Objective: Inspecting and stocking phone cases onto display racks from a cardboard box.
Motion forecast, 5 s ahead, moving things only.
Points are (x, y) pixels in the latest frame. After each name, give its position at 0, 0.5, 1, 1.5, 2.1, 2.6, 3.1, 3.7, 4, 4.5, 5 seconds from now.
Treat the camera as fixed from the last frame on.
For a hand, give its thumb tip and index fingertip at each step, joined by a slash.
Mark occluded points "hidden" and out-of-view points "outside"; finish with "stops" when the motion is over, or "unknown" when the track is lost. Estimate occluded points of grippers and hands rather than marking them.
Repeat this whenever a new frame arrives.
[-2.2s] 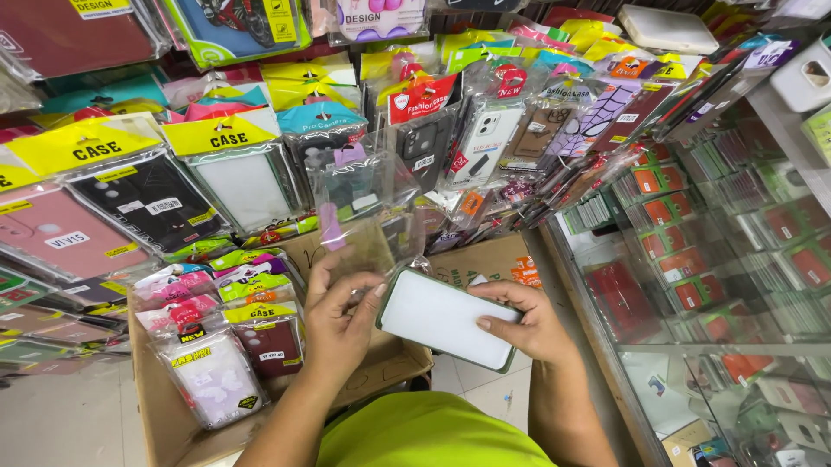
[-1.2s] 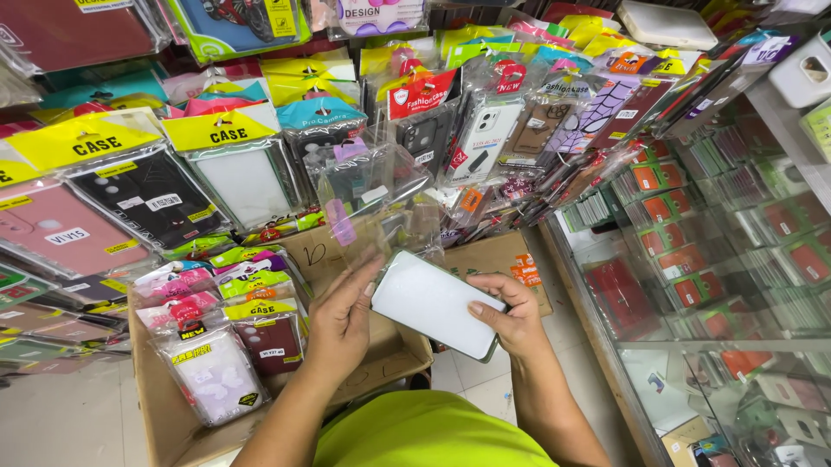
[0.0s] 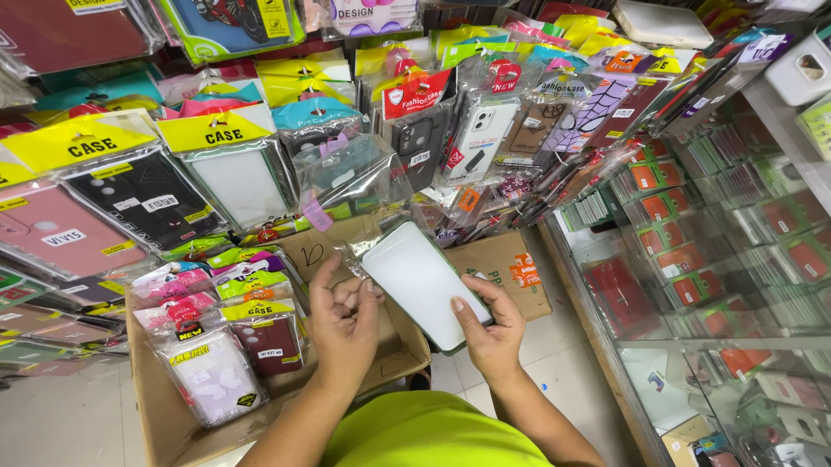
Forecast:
green patterned phone case with white insert: (423, 285) (420, 277) (414, 272) (400, 253) (395, 232) (392, 234) (398, 239) (407, 240) (396, 254) (375, 240) (442, 236)
clear plastic sleeve with pink tab: (362, 214) (373, 222) (371, 228) (376, 228) (389, 223) (387, 225) (394, 227) (404, 225) (392, 237) (371, 225) (449, 224)
left hand: (369, 288)/(337, 255) (397, 301)/(333, 249) (394, 316)/(375, 251) (399, 328)/(394, 259) (386, 336)/(401, 274) (399, 314)/(402, 290) (386, 314)/(396, 300) (393, 298)/(388, 275) (410, 309)/(389, 273) (392, 292)/(389, 278) (397, 293)/(361, 251)
right hand: (454, 304)/(465, 281) (449, 299)/(467, 279) (444, 312)/(459, 267) (435, 321)/(450, 272) (446, 299)/(450, 272) (433, 302)/(438, 300) (426, 349)/(428, 292) (434, 292)/(448, 275) (430, 301)/(447, 269) (440, 290)/(450, 266) (444, 282)/(435, 268)

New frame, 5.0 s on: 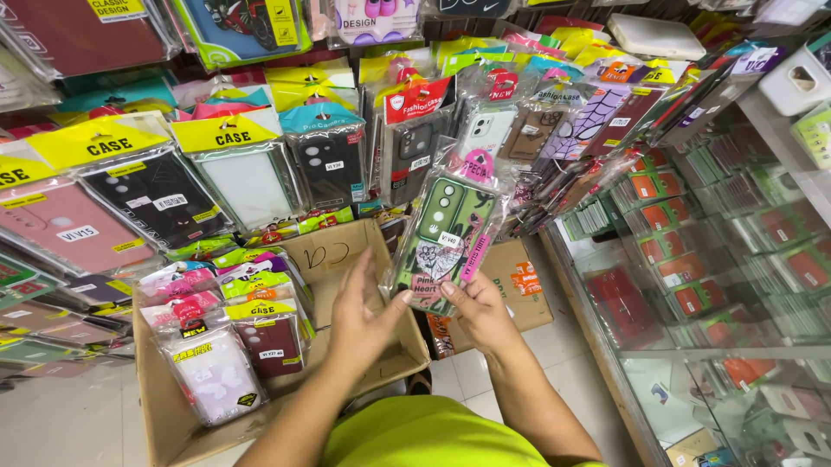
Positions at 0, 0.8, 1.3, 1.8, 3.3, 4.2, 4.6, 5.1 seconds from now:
green patterned phone case with white insert: (445, 239) (468, 246) (643, 131) outside outside hidden hidden hidden
clear plastic sleeve with pink tab: (452, 227) (476, 233) (657, 117) outside outside hidden hidden hidden
maroon phone case: (270, 348) (270, 348) (270, 348) (270, 348) (270, 348) (270, 348) (270, 348) (331, 314)
clear sleeve with yellow CASE header: (269, 339) (269, 339) (269, 339) (269, 339) (269, 339) (269, 339) (274, 351) (332, 298)
left hand: (401, 293)/(366, 251) (437, 293)/(440, 277) (581, 188)/(581, 172) (721, 56)/(719, 38) (708, 31)/outside (245, 317)/(241, 304) (262, 332)/(258, 313) (309, 322)/(290, 293)
right hand: (447, 284)/(438, 270) (517, 238)/(520, 207) (747, 55)/(765, 54) outside (723, 39)/(743, 18) (360, 340)/(356, 327) (296, 349)/(302, 324) (372, 279)/(373, 279)

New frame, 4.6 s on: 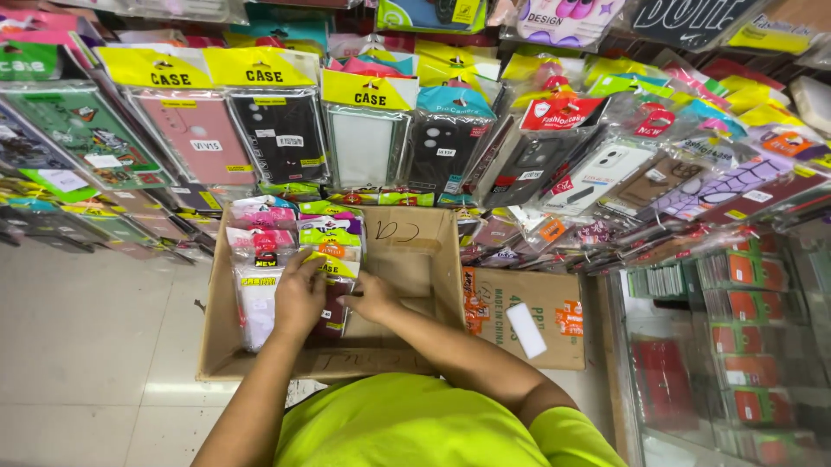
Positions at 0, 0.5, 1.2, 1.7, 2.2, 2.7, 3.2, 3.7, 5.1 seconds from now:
maroon phone case: (332, 310) (396, 283) (388, 245) (393, 250) (385, 243) (404, 243) (414, 246) (406, 256) (427, 243)
clear sleeve with yellow CASE header: (332, 298) (400, 269) (369, 233) (377, 233) (374, 229) (379, 223) (390, 228) (341, 212) (402, 232)
white foam insert: hidden hidden (385, 243) (388, 250) (380, 243) (397, 242) (410, 246) (405, 259) (419, 243)
left hand: (320, 276)/(321, 258) (366, 282)/(357, 250) (392, 260)/(401, 257) (382, 253)/(384, 230) (369, 233)/(382, 228) (394, 259)/(396, 241) (342, 238)/(362, 248) (277, 203)/(309, 174) (407, 246)/(413, 221)
right hand: (340, 301)/(352, 281) (434, 262)/(435, 262) (397, 314)/(408, 270) (445, 284)/(451, 278) (457, 321)/(468, 320) (448, 294)/(452, 277) (461, 295)/(463, 289) (464, 303)/(466, 296) (459, 293)/(469, 274)

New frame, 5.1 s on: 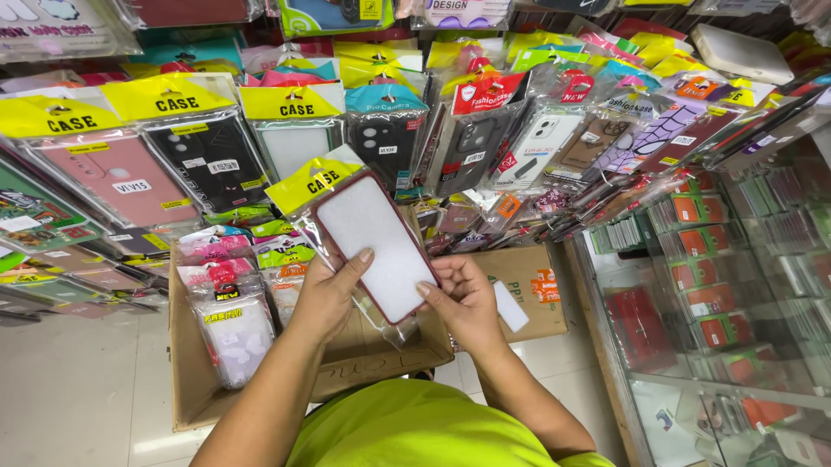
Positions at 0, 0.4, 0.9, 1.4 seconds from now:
maroon phone case: (375, 246) (407, 260) (412, 252) (383, 252)
clear sleeve with yellow CASE header: (351, 240) (387, 248) (373, 253) (366, 252)
white foam insert: (375, 246) (409, 260) (426, 249) (488, 240)
left hand: (362, 252)/(365, 226) (396, 282)/(394, 254) (405, 291)/(408, 281) (365, 266)/(371, 260)
right hand: (425, 288)/(431, 267) (439, 285)/(455, 264) (399, 306)/(427, 260) (494, 258)/(493, 248)

